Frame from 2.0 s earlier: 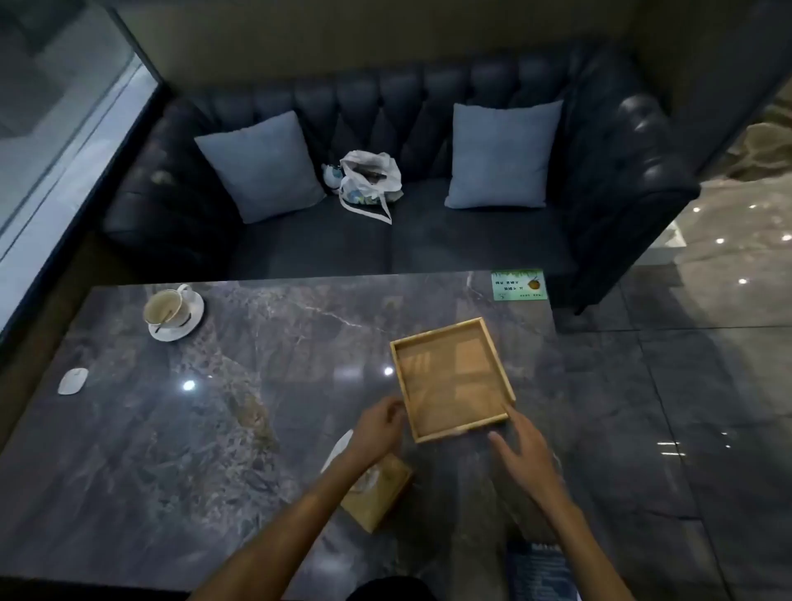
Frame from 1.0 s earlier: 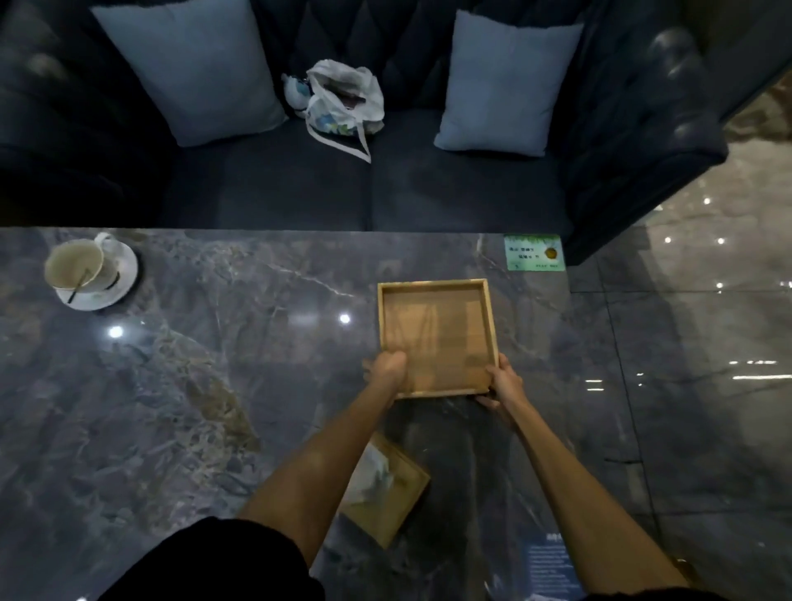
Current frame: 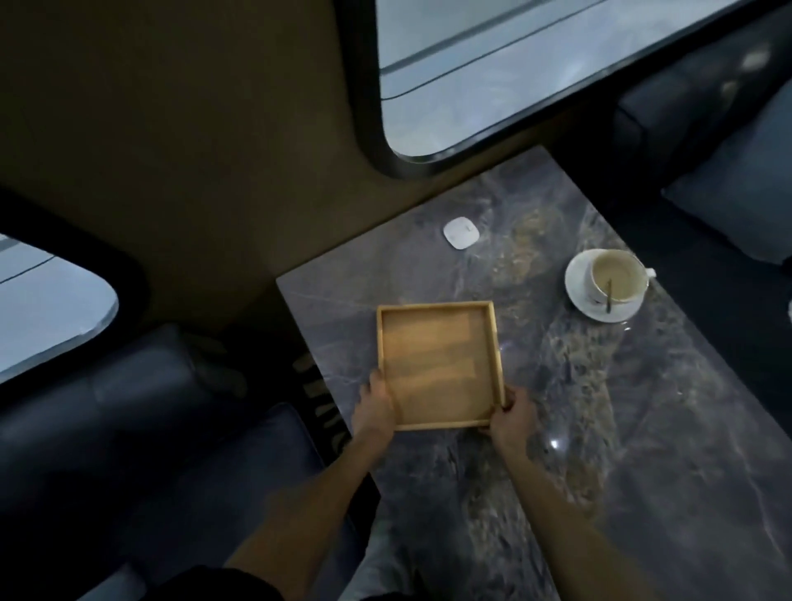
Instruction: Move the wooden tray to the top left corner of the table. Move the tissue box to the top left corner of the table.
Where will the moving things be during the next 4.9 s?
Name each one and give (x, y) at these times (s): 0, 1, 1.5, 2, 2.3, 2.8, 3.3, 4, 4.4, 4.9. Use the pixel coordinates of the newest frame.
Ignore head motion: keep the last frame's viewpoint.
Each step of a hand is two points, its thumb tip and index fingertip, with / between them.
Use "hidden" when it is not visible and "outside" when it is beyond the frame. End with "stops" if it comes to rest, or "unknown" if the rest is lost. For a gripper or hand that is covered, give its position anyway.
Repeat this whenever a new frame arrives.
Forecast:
square wooden tray: (439, 364) (378, 273) (400, 265) stops
left hand: (385, 387)/(383, 380) (360, 308)/(329, 295) (382, 290)/(359, 284) (397, 309)/(352, 269) (391, 306)/(357, 268) (385, 333)/(373, 321) (463, 424)/(453, 434) outside outside outside
right hand: (498, 414)/(501, 394) (446, 253)/(436, 269) (463, 255)/(462, 263) (429, 322)/(414, 294) (430, 317)/(414, 290) (430, 361)/(438, 334) (520, 446)/(516, 436) outside outside outside

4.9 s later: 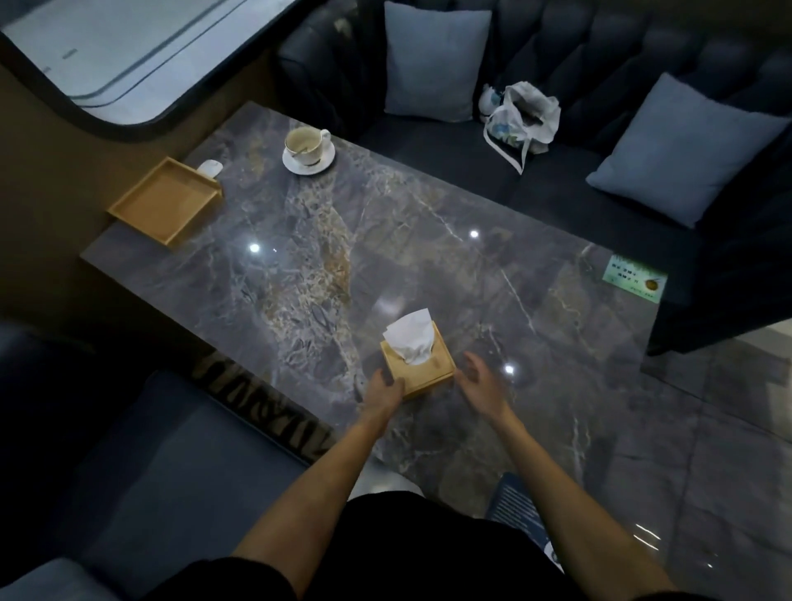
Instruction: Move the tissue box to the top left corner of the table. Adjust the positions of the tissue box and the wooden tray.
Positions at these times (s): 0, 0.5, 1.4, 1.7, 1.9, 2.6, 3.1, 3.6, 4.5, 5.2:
wooden tissue box: (418, 358) (399, 373) (353, 361) (294, 332) (254, 311) (147, 278) (112, 263) (113, 245) (88, 228) (74, 219)
left hand: (404, 379)/(396, 372) (371, 383)/(368, 376) (319, 376)/(325, 361) (261, 349)/(270, 335) (224, 328)/(232, 315) (125, 298)/(127, 289) (101, 281)/(104, 278) (109, 263)/(111, 259) (82, 245)/(70, 246) (52, 210)/(58, 230)
right hand: (451, 373)/(465, 358) (406, 382)/(425, 369) (357, 370)/(374, 352) (291, 332)/(313, 321) (251, 308)/(272, 290) (155, 272)/(171, 262) (120, 252)/(128, 241) (122, 228)/(134, 223) (105, 219)/(109, 210) (62, 196)/(75, 197)

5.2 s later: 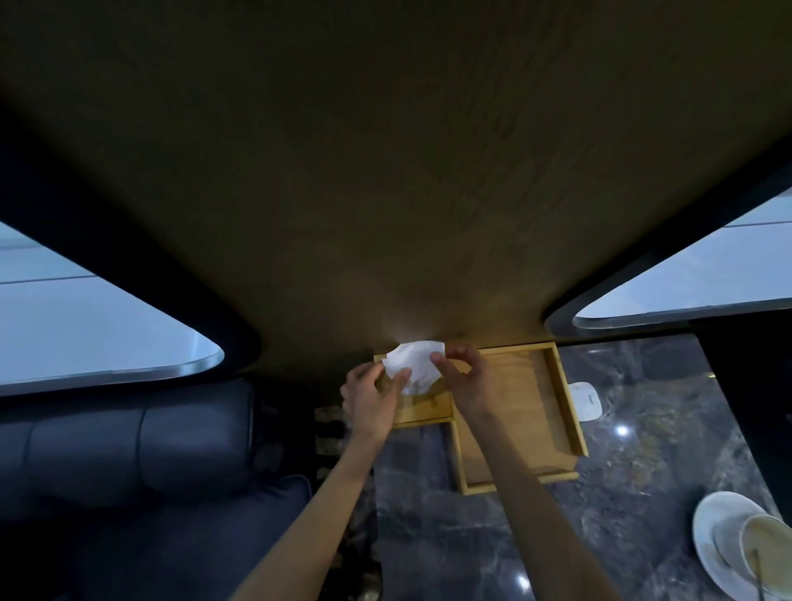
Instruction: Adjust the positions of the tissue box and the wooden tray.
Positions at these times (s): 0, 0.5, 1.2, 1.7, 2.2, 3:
left hand: (407, 367)/(384, 364) (406, 361)/(391, 363) (384, 351)/(386, 357) (400, 408)/(395, 393) (407, 406)/(371, 382) (391, 403)/(382, 390)
right hand: (431, 356)/(439, 355) (446, 351)/(446, 352) (444, 351)/(443, 356) (424, 405)/(440, 376) (460, 410)/(502, 392) (524, 466)/(538, 459)

